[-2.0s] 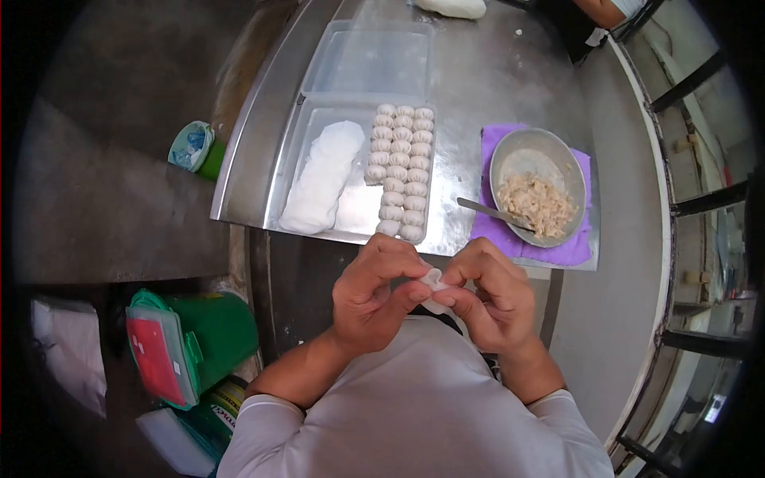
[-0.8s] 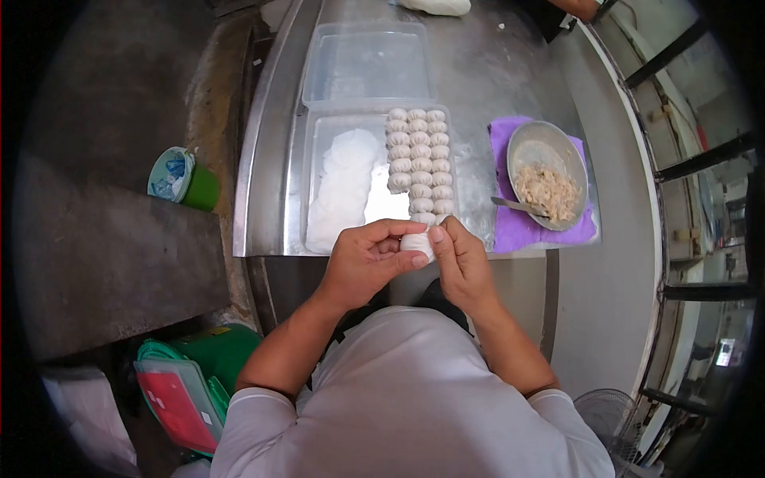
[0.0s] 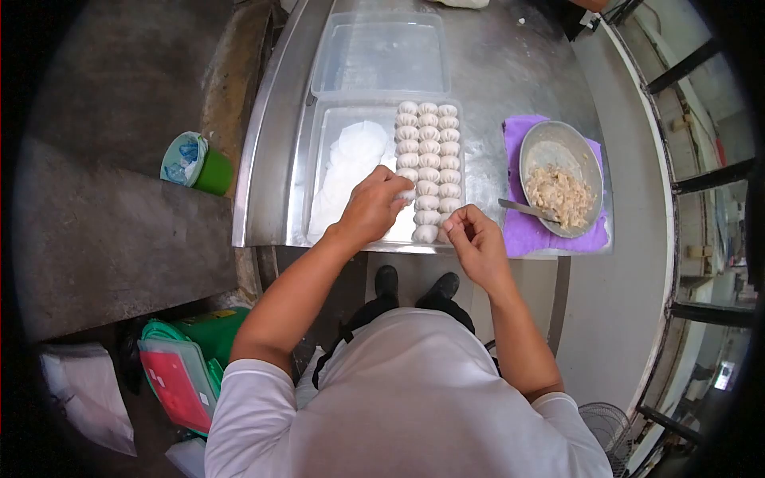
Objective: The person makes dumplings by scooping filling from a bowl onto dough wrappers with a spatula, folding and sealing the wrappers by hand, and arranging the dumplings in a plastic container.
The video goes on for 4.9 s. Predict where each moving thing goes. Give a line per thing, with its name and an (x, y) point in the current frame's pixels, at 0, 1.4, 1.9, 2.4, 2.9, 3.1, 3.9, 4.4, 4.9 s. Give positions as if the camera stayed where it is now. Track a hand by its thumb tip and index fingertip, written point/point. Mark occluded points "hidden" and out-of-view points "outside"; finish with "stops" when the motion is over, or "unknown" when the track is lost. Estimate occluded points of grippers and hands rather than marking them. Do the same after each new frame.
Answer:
dough wrapper / dumpling: hidden hidden hidden hidden (332, 197) (357, 170) (529, 215) (592, 240) (580, 270)
metal spatula: (528, 210) (528, 210) (528, 210) (528, 210) (528, 210) (528, 210) (528, 210) (528, 210) (569, 215)
left hand: (404, 203)/(409, 187) (304, 232)/(298, 226) (315, 238)/(305, 229) (316, 239)/(306, 229) (317, 241)/(307, 229) (317, 242)/(308, 231) (540, 217)/(541, 196) (591, 254)/(596, 232) (545, 221)/(557, 212)
right hand: (447, 223)/(451, 230) (351, 182)/(352, 181) (331, 199)/(335, 194) (336, 200)/(332, 193) (343, 184)/(344, 176) (361, 168)/(365, 151) (571, 208)/(545, 203) (605, 226)/(585, 219) (595, 260)/(581, 252)

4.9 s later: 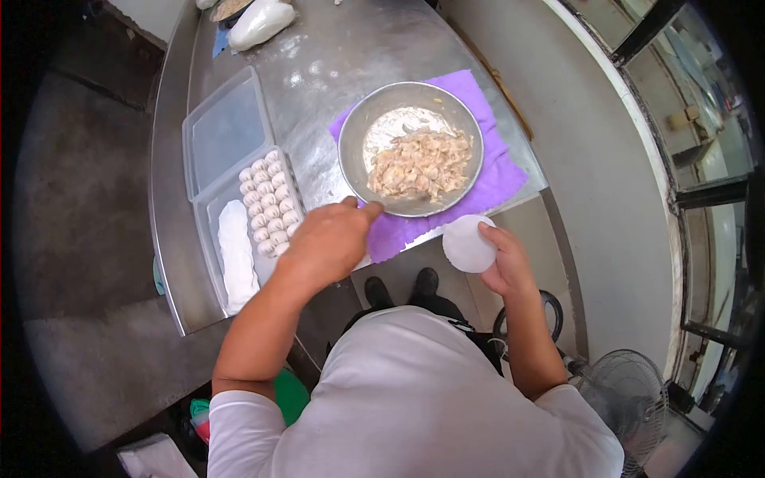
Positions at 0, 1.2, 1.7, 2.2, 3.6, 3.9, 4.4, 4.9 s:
dough wrapper / dumpling: (469, 244) (469, 219) (457, 210) (438, 197) (446, 212) (415, 227) (318, 277) (226, 342)
metal spatula: (390, 203) (435, 222) (405, 230) (397, 223) (393, 209) (344, 228) stops
left hand: (349, 231)/(377, 206) (390, 248)/(416, 225) (361, 260)/(390, 231) (353, 254)/(378, 223) (355, 240)/(379, 216) (397, 217)/(404, 210) (311, 293)/(314, 256) (252, 353)/(225, 314)
right hand: (484, 223)/(465, 221) (489, 198)/(465, 195) (489, 190)/(457, 185) (471, 178)/(440, 171) (461, 198)/(443, 191) (430, 212)/(412, 200) (349, 302)/(320, 246) (245, 365)/(216, 315)

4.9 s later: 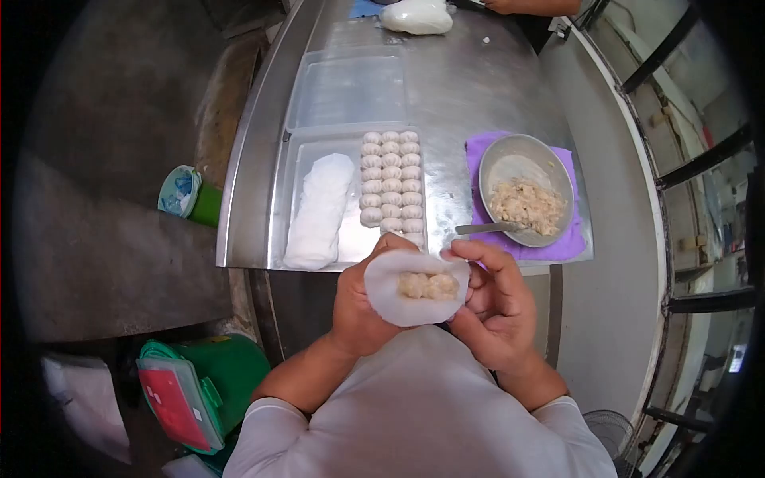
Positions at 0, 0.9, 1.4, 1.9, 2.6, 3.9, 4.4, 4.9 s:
dough wrapper / dumpling: (417, 287) (287, 324) (322, 323) (335, 312) (334, 301) (336, 301) (337, 299) (347, 262)
left hand: (435, 307)/(429, 254) (316, 344)/(297, 305) (353, 348)/(338, 310) (354, 330)/(340, 297) (339, 317)/(331, 283) (326, 309)/(326, 288) (326, 296)/(325, 282) (332, 255)/(348, 234)
right hand: (446, 317)/(458, 247) (315, 332)/(311, 316) (355, 330)/(350, 316) (357, 313)/(352, 299) (344, 296)/(342, 285) (340, 305)/(347, 291) (342, 299)/(339, 287) (365, 271)/(366, 258)

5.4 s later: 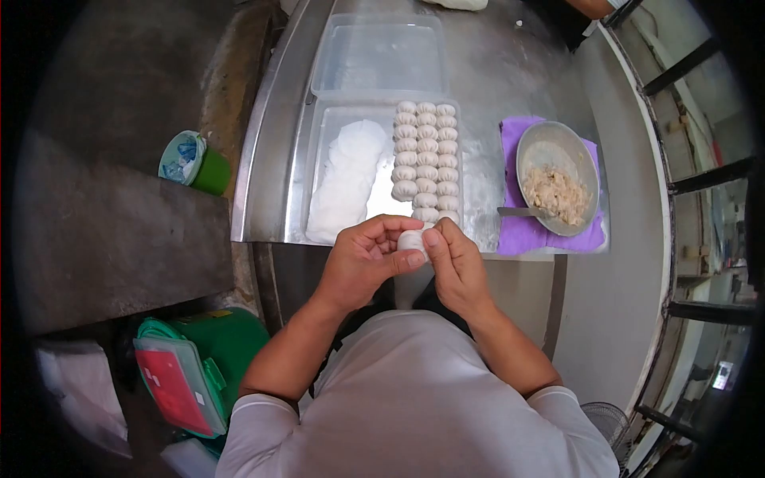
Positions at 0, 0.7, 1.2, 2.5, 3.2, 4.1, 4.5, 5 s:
dough wrapper / dumpling: (414, 245) (405, 202) stops
dough wrapper / dumpling: hidden hidden hidden hidden hidden hidden (337, 201) (356, 173)
left hand: (419, 259)/(420, 226) (402, 212)/(406, 193) (401, 210)/(396, 195) (407, 210)/(396, 192) (310, 245)/(299, 239) (323, 236)/(319, 248) stops
right hand: (428, 233)/(429, 252) (444, 221)/(447, 218) (431, 201)/(429, 196) (433, 199)/(435, 193) (366, 159)/(366, 156) (331, 206)/(338, 200) (333, 191)/(332, 189) (358, 160)/(358, 160)

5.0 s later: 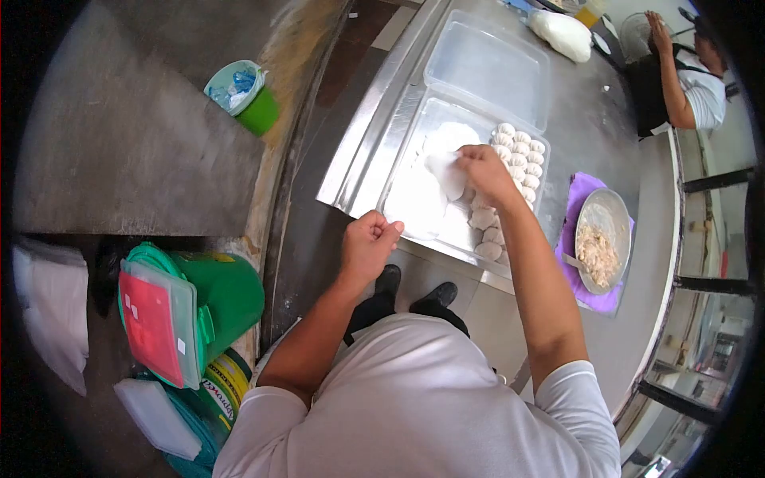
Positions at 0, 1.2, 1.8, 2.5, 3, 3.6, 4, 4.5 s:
dough wrapper / dumpling: (447, 173) (591, 310) (593, 306) (587, 310) (594, 317) (607, 308) (613, 314) (575, 341)
metal spatula: (575, 263) (588, 267) (587, 297) (582, 301) (585, 305) (570, 264) stops
left hand: (402, 224)/(391, 235) (587, 272)/(588, 266) (585, 300)/(595, 298) (583, 306)/(594, 302) (597, 304)/(606, 306) (606, 296)/(602, 296) (603, 339)/(611, 305) (580, 361)/(599, 329)
right hand: (457, 162)/(452, 161) (608, 309)/(599, 297) (609, 301)/(601, 287) (605, 310)/(594, 295) (611, 315)/(600, 303) (611, 320)/(612, 302) (605, 341)/(629, 311) (580, 362)/(615, 320)

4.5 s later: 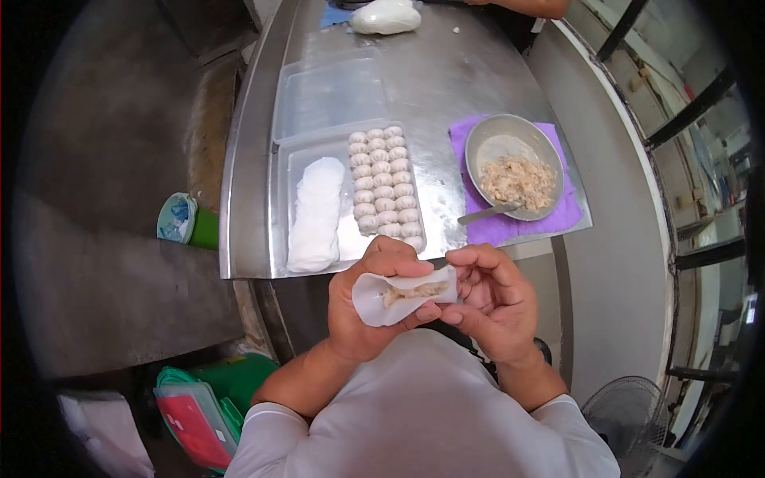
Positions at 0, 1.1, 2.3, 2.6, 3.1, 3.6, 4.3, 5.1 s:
dough wrapper / dumpling: (403, 295) (314, 346) (323, 325) (328, 320) (338, 322) (347, 329) (365, 287) (330, 265)
left hand: (440, 313)/(426, 270) (344, 375)/(329, 334) (333, 342)/(321, 310) (332, 335)/(321, 306) (337, 324)/(329, 308) (343, 325)/(345, 302) (368, 303)/(371, 266) (337, 275)/(326, 251)
right hand: (443, 313)/(456, 249) (350, 361)/(346, 350) (336, 333)/(340, 322) (341, 328)/(344, 317) (350, 324)/(351, 314) (357, 329)/(353, 319) (376, 277)/(386, 289) (379, 221)/(383, 197)

